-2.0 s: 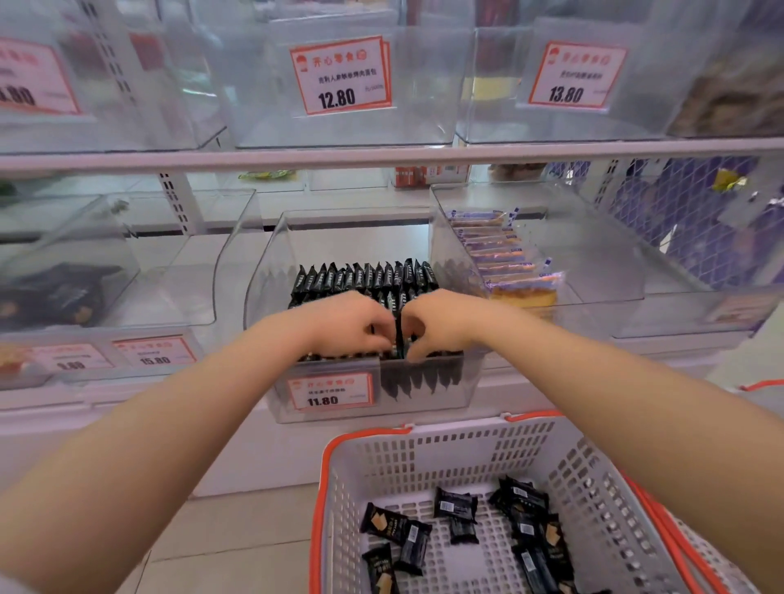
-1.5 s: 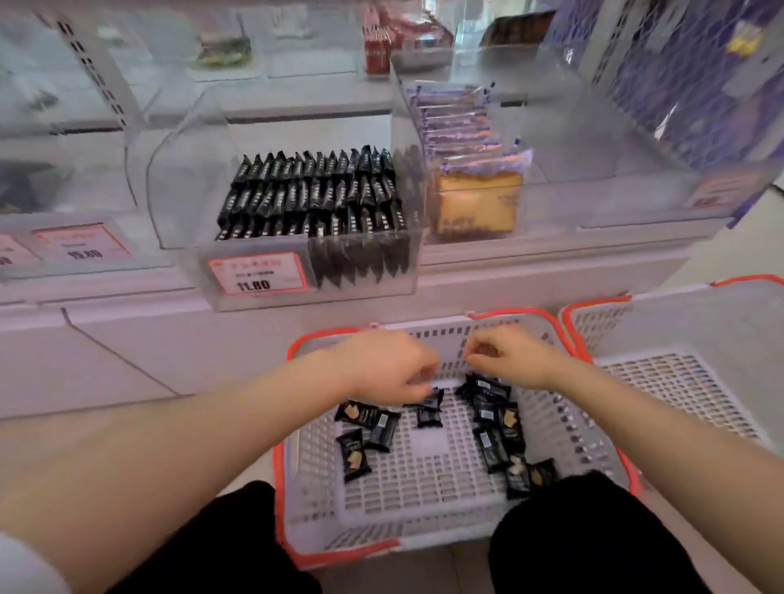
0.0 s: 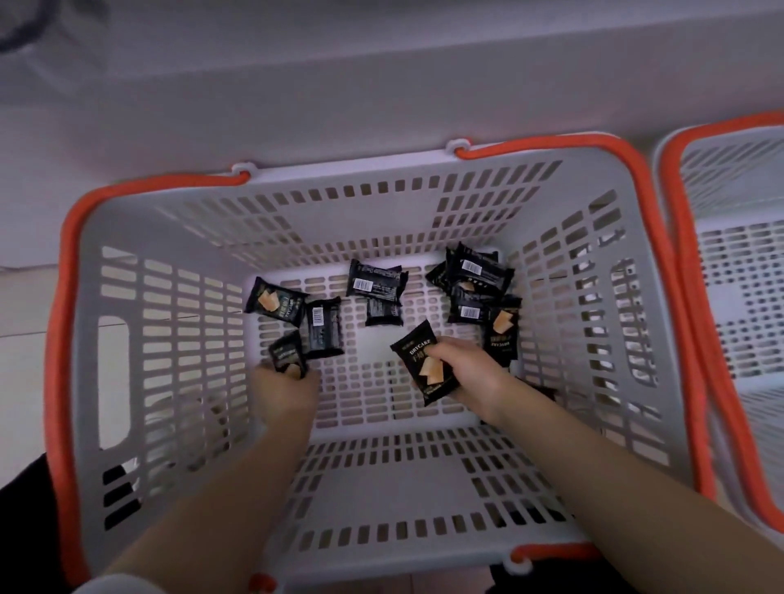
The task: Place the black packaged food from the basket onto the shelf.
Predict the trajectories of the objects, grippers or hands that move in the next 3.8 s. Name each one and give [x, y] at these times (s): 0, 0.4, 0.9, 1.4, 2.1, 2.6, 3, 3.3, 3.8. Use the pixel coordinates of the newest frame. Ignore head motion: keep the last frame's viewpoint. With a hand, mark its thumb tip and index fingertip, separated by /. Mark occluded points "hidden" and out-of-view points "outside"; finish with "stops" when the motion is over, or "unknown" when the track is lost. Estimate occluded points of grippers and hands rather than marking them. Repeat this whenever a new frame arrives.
black snack packet: [287, 356] [404, 357] [462, 345] [508, 311] hidden hidden hidden hidden hidden
black snack packet: [424, 361] [429, 356] [457, 348] [481, 308] hidden hidden hidden hidden hidden
black snack packet: [322, 328] [322, 328] [326, 326] [378, 307] hidden hidden hidden hidden hidden
left hand: [312, 374]/[295, 373] [425, 371]/[402, 345] [340, 329]/[298, 338] [365, 299]/[381, 297] unknown
right hand: [423, 348]/[410, 348] [412, 335]/[412, 337] [455, 342]/[452, 330] [488, 306]/[480, 289] unknown

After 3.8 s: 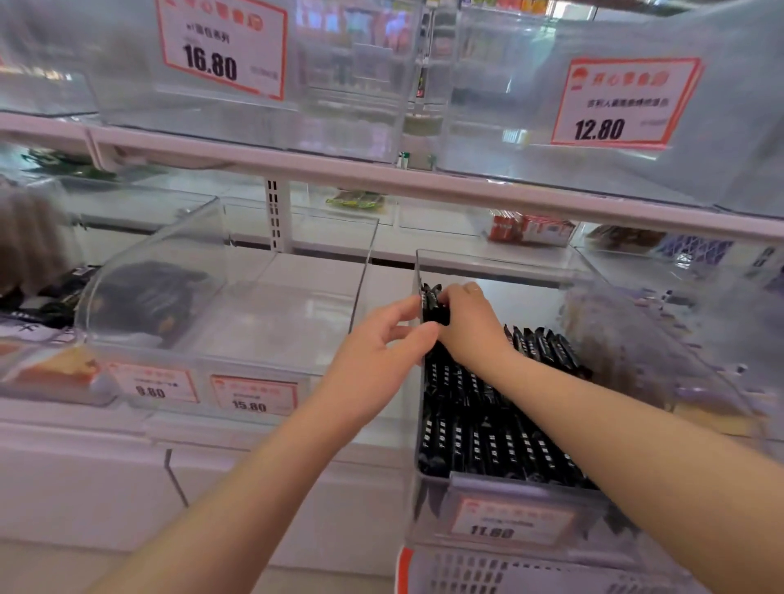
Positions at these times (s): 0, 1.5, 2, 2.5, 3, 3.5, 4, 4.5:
left hand: [434, 324]/[433, 289] outside outside outside outside outside outside outside
right hand: [426, 320]/[438, 297] outside outside outside outside outside outside outside

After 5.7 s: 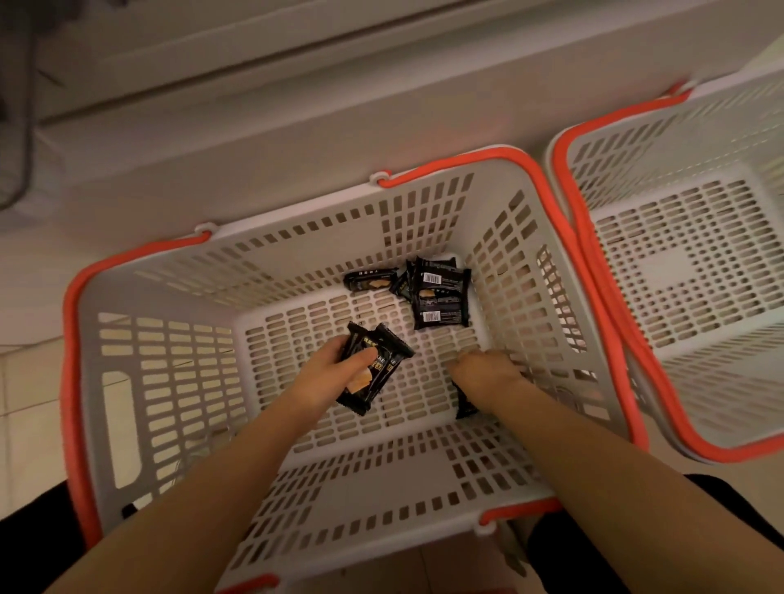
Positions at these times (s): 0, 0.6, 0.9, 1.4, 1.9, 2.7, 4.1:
black snack packet: [359, 371] [233, 376] [29, 568] hidden hidden hidden outside
black snack packet: [374, 364] [281, 346] [136, 471] hidden hidden hidden outside
black snack packet: [386, 358] [305, 323] [168, 445] hidden hidden hidden outside
black snack packet: [466, 394] [344, 478] hidden hidden hidden hidden hidden
left hand: [370, 341]/[368, 335] [232, 313]/[267, 322] [12, 443]/[137, 417] unknown
right hand: [472, 379]/[453, 365] [375, 337]/[377, 309] [207, 455]/[241, 406] unknown

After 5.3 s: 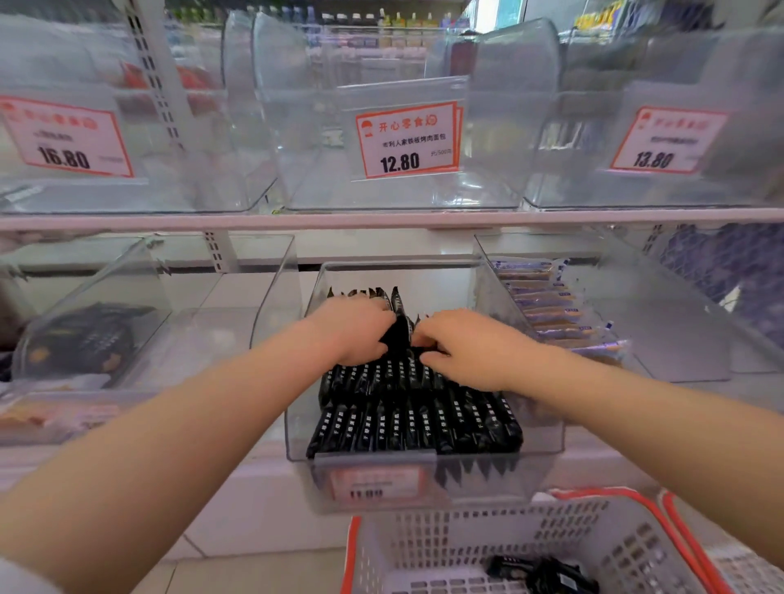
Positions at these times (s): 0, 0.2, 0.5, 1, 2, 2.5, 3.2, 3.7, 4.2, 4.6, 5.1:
black snack packet: hidden hidden outside outside outside outside outside outside outside outside [484, 472]
black snack packet: [510, 568] [510, 568] [510, 568] [510, 568] [528, 578] outside outside outside outside outside [462, 451]
black snack packet: [568, 579] [568, 579] [568, 579] [568, 579] [568, 579] [568, 579] [566, 584] [588, 583] [668, 592] outside [498, 472]
left hand: [387, 340]/[391, 315] [453, 375]/[455, 354] [586, 545]/[573, 525] outside [511, 591]/[518, 558] [533, 588]/[535, 587] outside outside/[547, 586] outside outside/[616, 545] [493, 448]/[467, 399]
right hand: [417, 350]/[410, 341] [497, 391]/[479, 400] [595, 510]/[583, 516] outside outside outside [576, 592]/[567, 561] [590, 579]/[576, 584] outside/[647, 568] [603, 588]/[569, 554] [479, 462]/[460, 441]

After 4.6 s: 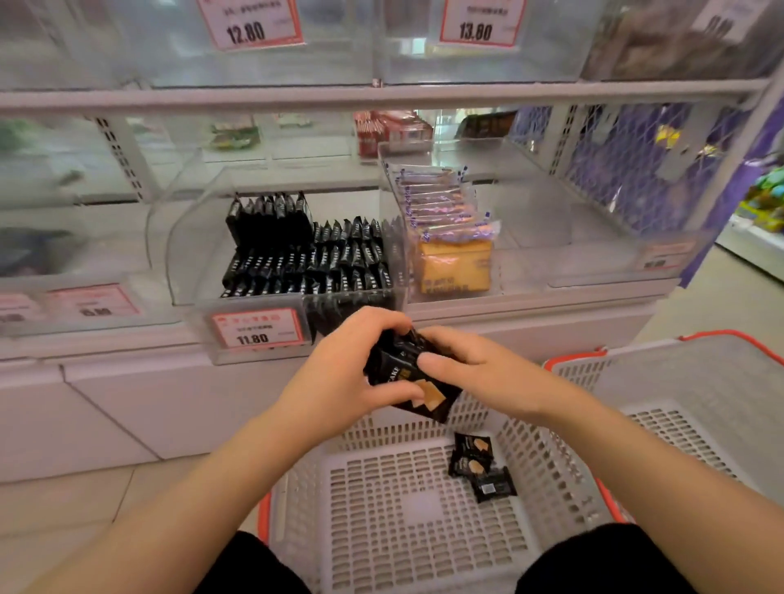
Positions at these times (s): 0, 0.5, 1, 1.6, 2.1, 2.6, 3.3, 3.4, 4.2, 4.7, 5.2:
black snack packet: [410, 377] [298, 266] [314, 192] [315, 201] [306, 203] [306, 205] hidden hidden hidden hidden hidden
black snack packet: [399, 370] [319, 281] [324, 212] [321, 217] [313, 220] [315, 221] hidden hidden hidden hidden hidden
black snack packet: [423, 382] [327, 280] [330, 192] [328, 205] [317, 207] [318, 209] hidden hidden hidden hidden hidden
black snack packet: [492, 485] [492, 485] [492, 485] [492, 485] [492, 485] [492, 485] [492, 485] [492, 485] [468, 488] [444, 486] [417, 491]
left hand: [425, 387]/[416, 326] [316, 257]/[310, 234] [298, 206]/[306, 198] [316, 222]/[298, 195] [310, 223]/[297, 197] [297, 224]/[294, 200] [453, 393]/[447, 385] [452, 425]/[448, 420] [451, 484]/[451, 486] [447, 476]/[449, 476] [422, 483]/[415, 476]
right hand: [410, 359]/[392, 345] [311, 273]/[304, 267] [315, 202]/[338, 203] [329, 228]/[336, 210] [329, 229]/[326, 206] [318, 232]/[330, 202] [470, 363]/[468, 365] [485, 405]/[487, 411] [472, 492]/[465, 470] [462, 470]/[452, 466] [480, 483]/[463, 459]

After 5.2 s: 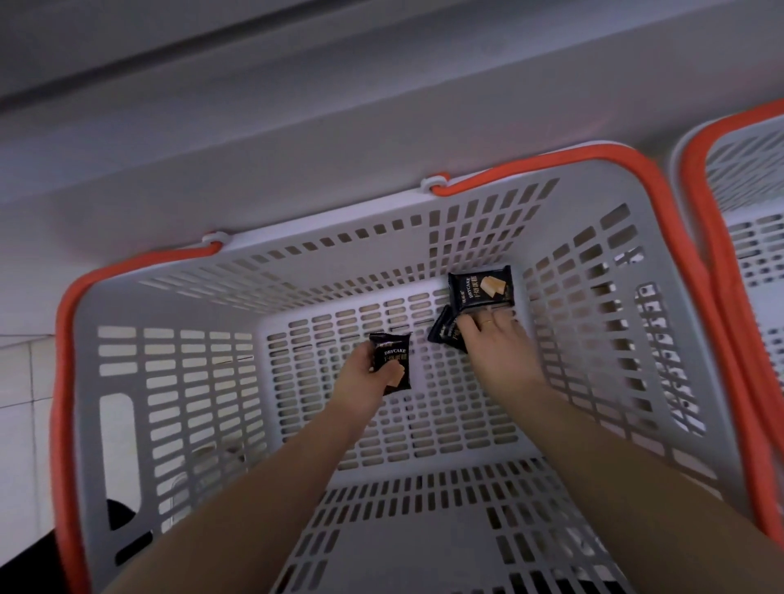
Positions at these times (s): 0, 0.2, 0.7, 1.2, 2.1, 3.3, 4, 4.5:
black snack packet: [451, 329] [435, 335] [458, 294] [478, 360] hidden hidden hidden hidden
black snack packet: [480, 288] [480, 288] [483, 284] [482, 362] hidden hidden hidden hidden
left hand: [394, 359]/[388, 342] [393, 355]/[388, 342] [393, 351]/[388, 341] [384, 344]/[379, 330] unknown
right hand: [486, 349]/[463, 315] [431, 359]/[443, 329] [467, 302]/[457, 273] [492, 380]/[490, 340] unknown

